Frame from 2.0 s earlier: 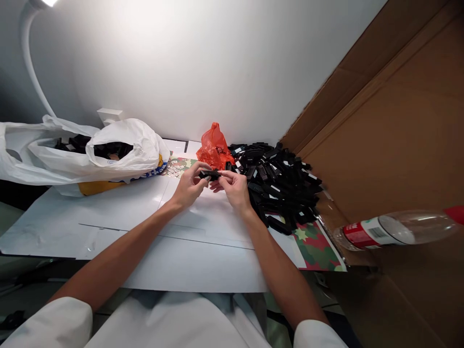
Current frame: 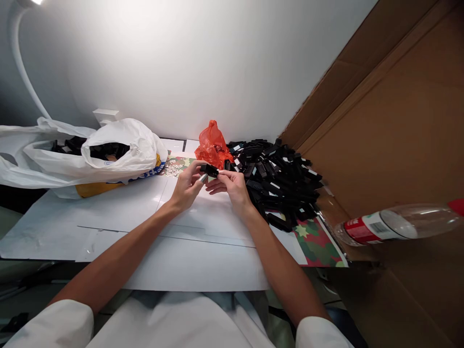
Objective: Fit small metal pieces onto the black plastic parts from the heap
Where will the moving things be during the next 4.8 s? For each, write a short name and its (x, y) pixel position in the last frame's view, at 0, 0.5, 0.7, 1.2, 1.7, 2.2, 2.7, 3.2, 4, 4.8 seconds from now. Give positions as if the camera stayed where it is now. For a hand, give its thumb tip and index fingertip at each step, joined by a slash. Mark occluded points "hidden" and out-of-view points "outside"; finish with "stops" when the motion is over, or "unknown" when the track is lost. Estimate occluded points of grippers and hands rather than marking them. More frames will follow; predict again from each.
black plastic part: (210, 170) (205, 167) (202, 169) (200, 183) (202, 190) (202, 191) (202, 191) (200, 187) (195, 182) (205, 196)
left hand: (208, 179)/(209, 168) (201, 167)/(200, 167) (197, 163)/(198, 170) (207, 169)/(204, 178) (207, 176)/(204, 185) (206, 177)/(204, 185) (205, 180)/(204, 184) (203, 172)/(203, 180) (199, 167)/(198, 175) (223, 183)/(216, 191)
right hand: (213, 172)/(211, 178) (215, 171)/(212, 168) (209, 179)/(207, 173) (197, 198)/(201, 193) (201, 207)/(203, 203) (194, 207)/(199, 202) (192, 208)/(201, 202) (194, 204)/(207, 198) (200, 189)/(205, 196) (246, 163)/(217, 152)

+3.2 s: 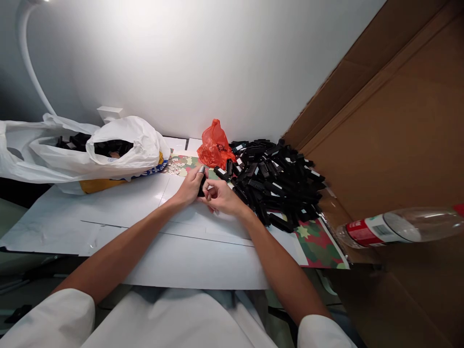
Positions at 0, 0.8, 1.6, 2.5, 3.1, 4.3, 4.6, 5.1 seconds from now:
black plastic part: (202, 185) (197, 180) (207, 194) (203, 189) (201, 185) (198, 181) (199, 182) (202, 181)
left hand: (206, 170)/(205, 178) (202, 165)/(200, 173) (225, 181)/(218, 190) (217, 171)/(209, 183) (215, 170)/(211, 178) (210, 178)/(212, 175) (209, 177)/(212, 177) (213, 167)/(212, 170)
right hand: (196, 201)/(209, 196) (202, 187)/(207, 194) (249, 162)/(220, 150) (211, 176)/(212, 172) (209, 176)/(210, 179) (209, 171)/(214, 176) (210, 172)/(213, 177) (212, 167)/(216, 171)

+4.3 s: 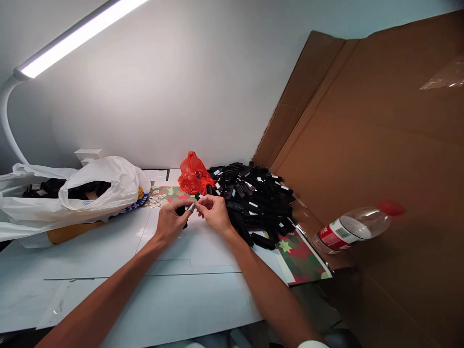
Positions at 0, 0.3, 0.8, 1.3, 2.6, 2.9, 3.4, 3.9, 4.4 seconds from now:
black plastic part: (182, 214) (183, 215) (185, 214) (182, 203) (185, 203) (183, 206) (181, 208) (182, 210) (183, 212)
left hand: (193, 209)/(195, 206) (192, 209)/(195, 208) (194, 199)/(195, 202) (182, 196)/(182, 197) (186, 199)/(185, 197) (185, 202)/(185, 198) (186, 205)/(186, 201) (186, 207)/(189, 204) (187, 208)/(191, 206)
right hand: (191, 203)/(197, 207) (193, 203)/(196, 208) (193, 200)/(198, 202) (194, 203)/(199, 203) (193, 206)/(194, 204) (194, 207)/(195, 207) (192, 214)/(184, 208) (195, 216)/(185, 213) (195, 217)/(185, 219)

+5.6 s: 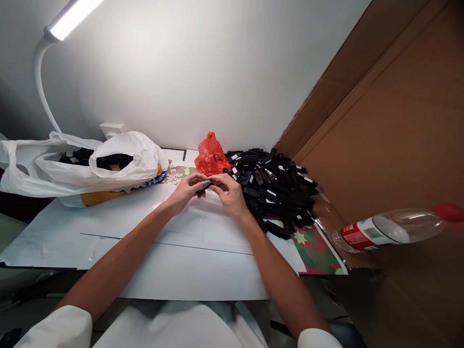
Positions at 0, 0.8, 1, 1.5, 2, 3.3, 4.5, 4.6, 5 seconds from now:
black plastic part: (206, 184) (205, 184) (205, 184) (204, 187) (207, 189) (206, 187) (204, 199) (204, 198) (204, 190)
left hand: (211, 182)/(207, 181) (212, 181)/(211, 185) (213, 181)/(209, 185) (217, 185)/(206, 191) (218, 186)/(208, 191) (215, 184)/(205, 186) (215, 199)/(205, 197) (214, 199)/(204, 196) (214, 189)/(207, 191)
right hand: (210, 185)/(208, 179) (210, 184)/(206, 178) (209, 185)/(205, 178) (212, 181)/(207, 192) (212, 181)/(210, 195) (217, 177)/(213, 184) (210, 192)/(227, 203) (209, 193)/(225, 203) (220, 179)/(218, 191)

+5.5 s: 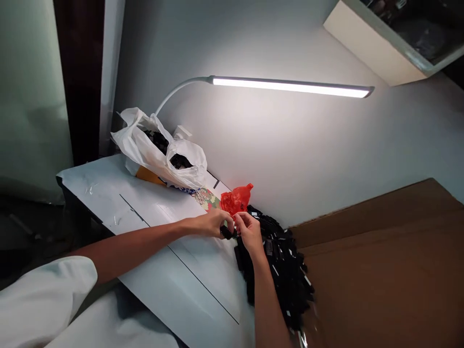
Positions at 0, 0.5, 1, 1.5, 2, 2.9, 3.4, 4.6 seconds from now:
black plastic part: (225, 231) (231, 245) (230, 232) (230, 229) (229, 225) (238, 220) (237, 225) (239, 228)
small metal piece: hidden hidden (210, 205) (240, 226) (242, 229) hidden hidden hidden
left hand: (224, 238)/(231, 236) (227, 245)/(229, 251) (232, 231)/(229, 236) (234, 226)/(228, 228) (233, 219)/(224, 219) (244, 221)/(241, 220) (245, 230)/(235, 234) (249, 232)/(228, 232)
right hand: (234, 213)/(233, 219) (204, 204)/(202, 202) (211, 205)/(215, 208) (242, 222)/(242, 221) (242, 230)/(242, 231) (239, 225)/(241, 217) (237, 227)/(238, 222) (253, 226)/(240, 233)

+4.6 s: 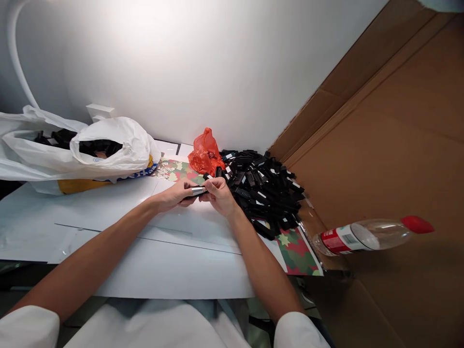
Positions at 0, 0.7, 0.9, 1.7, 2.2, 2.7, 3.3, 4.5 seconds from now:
black plastic part: (197, 191) (193, 187) (192, 187) (192, 179) (194, 181) (224, 163) hidden hidden
left hand: (207, 190)/(191, 201) (205, 192)/(195, 199) (204, 192)/(198, 198) (198, 187)/(198, 187) (201, 187)/(200, 193) (202, 187)/(204, 190) (196, 178)/(194, 185) (180, 181)/(186, 178)
right hand: (206, 182)/(205, 194) (200, 184)/(209, 195) (200, 184)/(209, 195) (206, 174)/(201, 176) (204, 175)/(204, 182) (233, 162)/(232, 168) (228, 165)/(225, 172) (216, 182)/(214, 184)

